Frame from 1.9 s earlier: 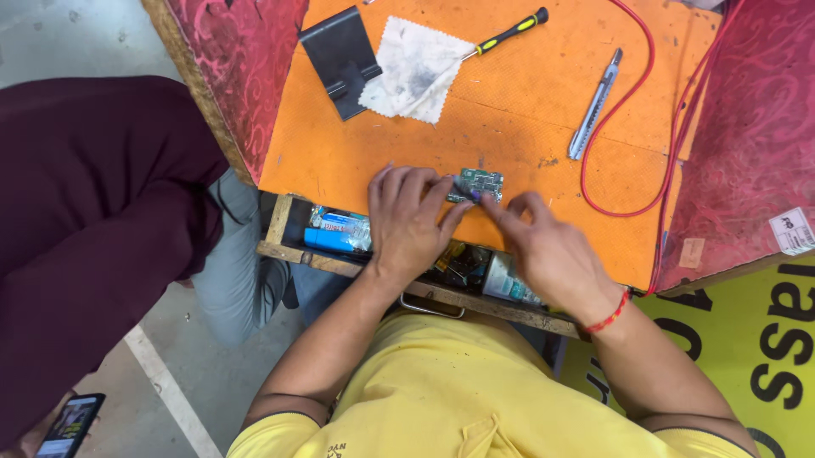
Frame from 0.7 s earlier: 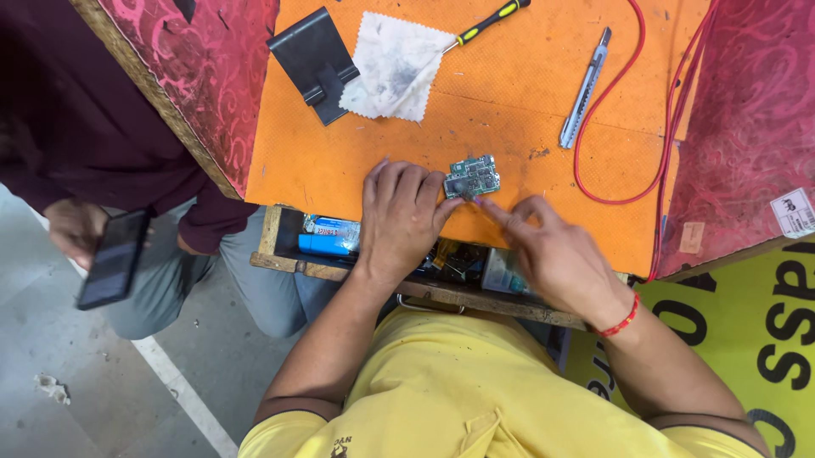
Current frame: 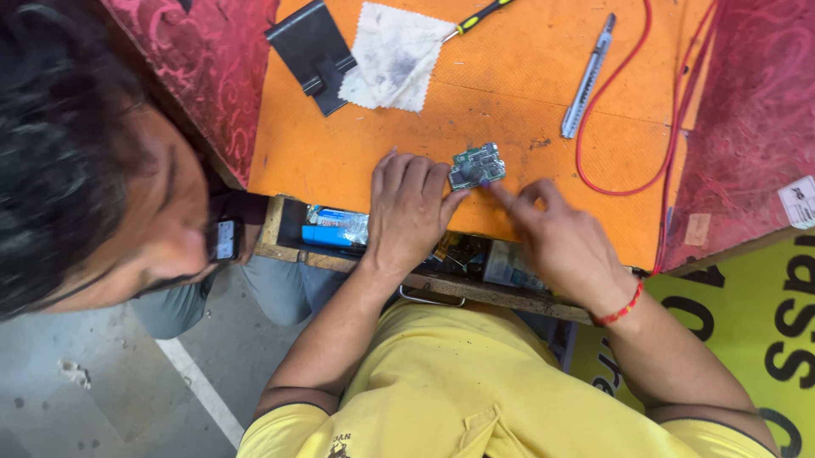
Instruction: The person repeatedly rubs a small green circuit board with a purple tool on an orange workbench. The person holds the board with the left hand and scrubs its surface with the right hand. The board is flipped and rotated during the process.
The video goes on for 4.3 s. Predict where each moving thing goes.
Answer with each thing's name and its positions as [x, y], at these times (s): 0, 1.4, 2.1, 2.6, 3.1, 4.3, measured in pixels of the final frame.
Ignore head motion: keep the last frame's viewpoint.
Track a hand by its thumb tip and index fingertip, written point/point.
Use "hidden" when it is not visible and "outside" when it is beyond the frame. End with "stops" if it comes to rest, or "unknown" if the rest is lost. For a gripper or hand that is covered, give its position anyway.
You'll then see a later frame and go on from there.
purple toothbrush: [490, 187] [496, 167] [501, 163] [486, 183] [477, 185] [498, 171]
left hand: [467, 196]/[447, 169] [452, 186]/[440, 162] [446, 193]/[440, 159] [447, 192]/[441, 164] [448, 199]/[445, 182] [455, 192]/[445, 166]

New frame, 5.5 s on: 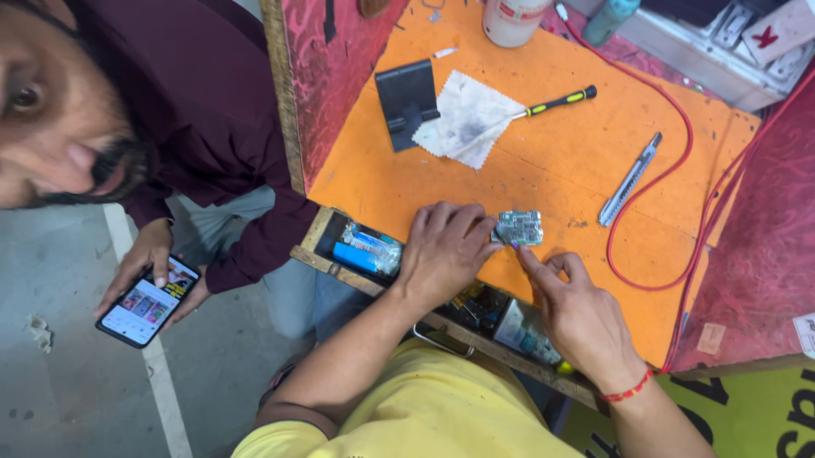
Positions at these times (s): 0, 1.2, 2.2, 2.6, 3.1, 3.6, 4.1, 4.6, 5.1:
purple toothbrush: [520, 248] [537, 247] [533, 262] [548, 237] [542, 257] [526, 263] [522, 259] [524, 257] [535, 257]
left hand: [497, 248]/[493, 222] [496, 254]/[495, 222] [499, 262]/[493, 234] [499, 257]/[495, 227] [498, 257]/[493, 227] [498, 257]/[496, 227] [503, 257]/[498, 228] [503, 259]/[500, 242] [503, 261]/[500, 254]
right hand: [544, 287]/[527, 246] [551, 288]/[539, 245] [556, 295]/[541, 252] [557, 290]/[542, 251] [563, 294]/[546, 253] [559, 300]/[538, 260] [550, 298]/[531, 256] [548, 293]/[534, 252] [561, 300]/[542, 251]

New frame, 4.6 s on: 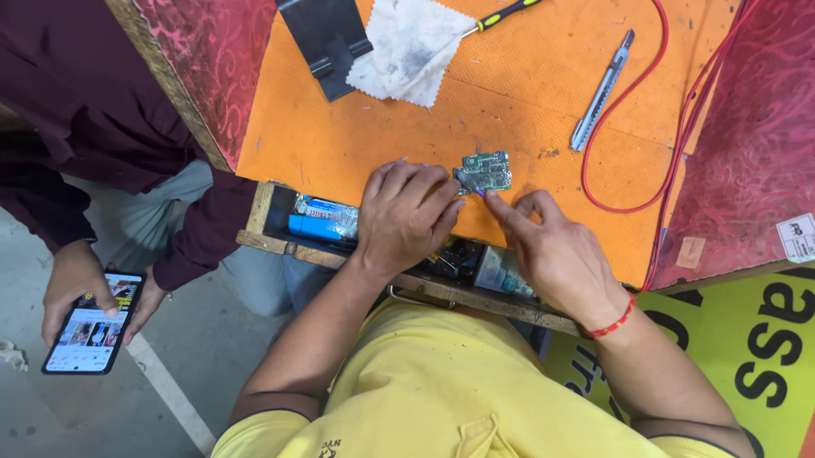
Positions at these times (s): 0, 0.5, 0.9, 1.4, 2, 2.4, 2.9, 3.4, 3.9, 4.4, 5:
purple toothbrush: [485, 195] [497, 193] [502, 174] [498, 187] [514, 170] [487, 197] [487, 200] [490, 187] [501, 178] [507, 168] [488, 201]
left hand: [461, 201]/[455, 183] [462, 204]/[457, 196] [459, 206]/[455, 200] [463, 202]/[458, 194] [465, 206]/[462, 197] [466, 208]/[464, 199] [465, 211]/[464, 199] [459, 200]/[457, 193] [459, 203]/[456, 197] [460, 210]/[450, 160] [468, 207]/[459, 173]
right hand: [515, 229]/[495, 188] [529, 234]/[503, 186] [528, 223]/[509, 175] [532, 222]/[504, 164] [526, 227]/[505, 179] [523, 240]/[501, 183] [518, 246]/[500, 192] [523, 225]/[496, 176] [521, 219]/[493, 179] [523, 224]/[502, 181] [521, 236]/[498, 193]

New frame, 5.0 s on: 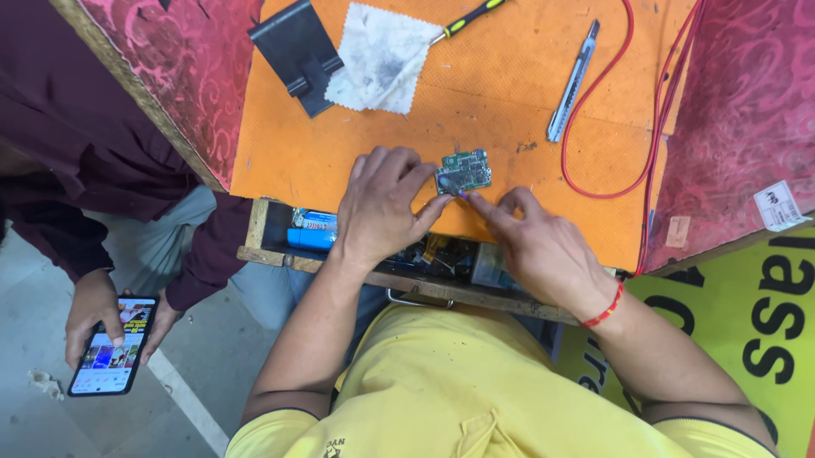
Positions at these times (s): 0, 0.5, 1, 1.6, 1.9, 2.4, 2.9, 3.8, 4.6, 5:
purple toothbrush: [467, 196] [487, 184] [480, 169] [472, 187] [477, 190] [479, 187] [505, 160] [466, 191] [475, 178] [485, 178]
right hand: [504, 227]/[477, 187] [508, 227]/[484, 181] [509, 222]/[481, 176] [507, 220]/[484, 177] [504, 222]/[477, 180] [502, 226]/[481, 177] [524, 210]/[509, 161] [505, 219]/[476, 180] [502, 211]/[478, 173] [507, 220]/[483, 184]

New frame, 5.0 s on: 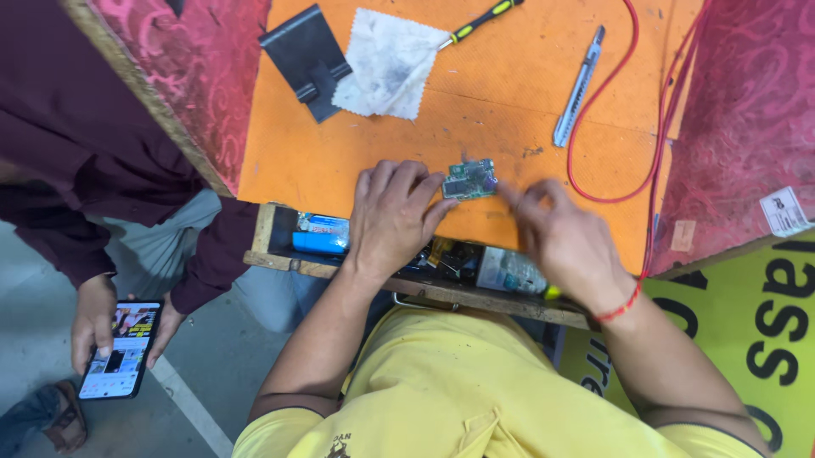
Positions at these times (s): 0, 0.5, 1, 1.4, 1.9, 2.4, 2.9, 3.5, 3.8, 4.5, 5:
purple toothbrush: [497, 186] [497, 172] [499, 172] [487, 191] [494, 169] [490, 171] [486, 196] [494, 167] [492, 194] [474, 186] [460, 195]
left hand: [454, 206]/[441, 179] [452, 203]/[441, 175] [448, 207]/[442, 176] [448, 204]/[440, 177] [448, 202]/[440, 175] [452, 200]/[438, 165] [456, 202]/[440, 174] [447, 200]/[435, 180] [445, 202]/[435, 183] [473, 211]/[467, 194] [441, 233]/[444, 206]
right hand: [518, 227]/[494, 191] [520, 229]/[495, 185] [518, 225]/[498, 184] [506, 230]/[488, 192] [516, 226]/[494, 182] [513, 216]/[491, 175] [522, 220]/[497, 181] [515, 223]/[491, 184] [520, 224]/[498, 182] [473, 233]/[477, 206] [489, 178]/[483, 147]

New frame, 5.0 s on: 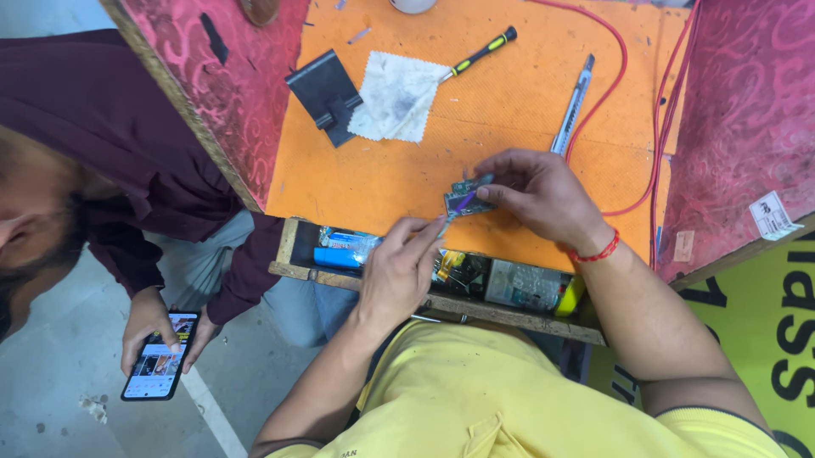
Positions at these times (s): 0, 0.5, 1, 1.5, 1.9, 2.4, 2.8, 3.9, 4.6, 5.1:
small green circuit board: [470, 197] [470, 194] [470, 199] [463, 197] [467, 200] [466, 196] [462, 196] [465, 190] [466, 193] [452, 192]
purple toothbrush: [453, 212] [448, 219] [434, 227] [438, 228] [429, 217] [433, 214] [444, 224] [445, 228] [438, 218] [440, 227]
left hand: [437, 248]/[439, 223] [426, 255]/[436, 231] [419, 256]/[427, 242] [416, 261]/[427, 232] [414, 249]/[419, 226] [421, 244]/[425, 222] [423, 250]/[432, 226] [419, 260]/[432, 231] [411, 253]/[425, 224] [408, 258]/[428, 231]
right hand: [480, 196]/[473, 168] [489, 213]/[488, 176] [492, 212]/[486, 176] [487, 213]/[481, 174] [487, 217]/[480, 176] [488, 215]/[482, 175] [487, 213]/[480, 173] [480, 206]/[484, 170] [483, 214]/[474, 175] [477, 210]/[467, 169]

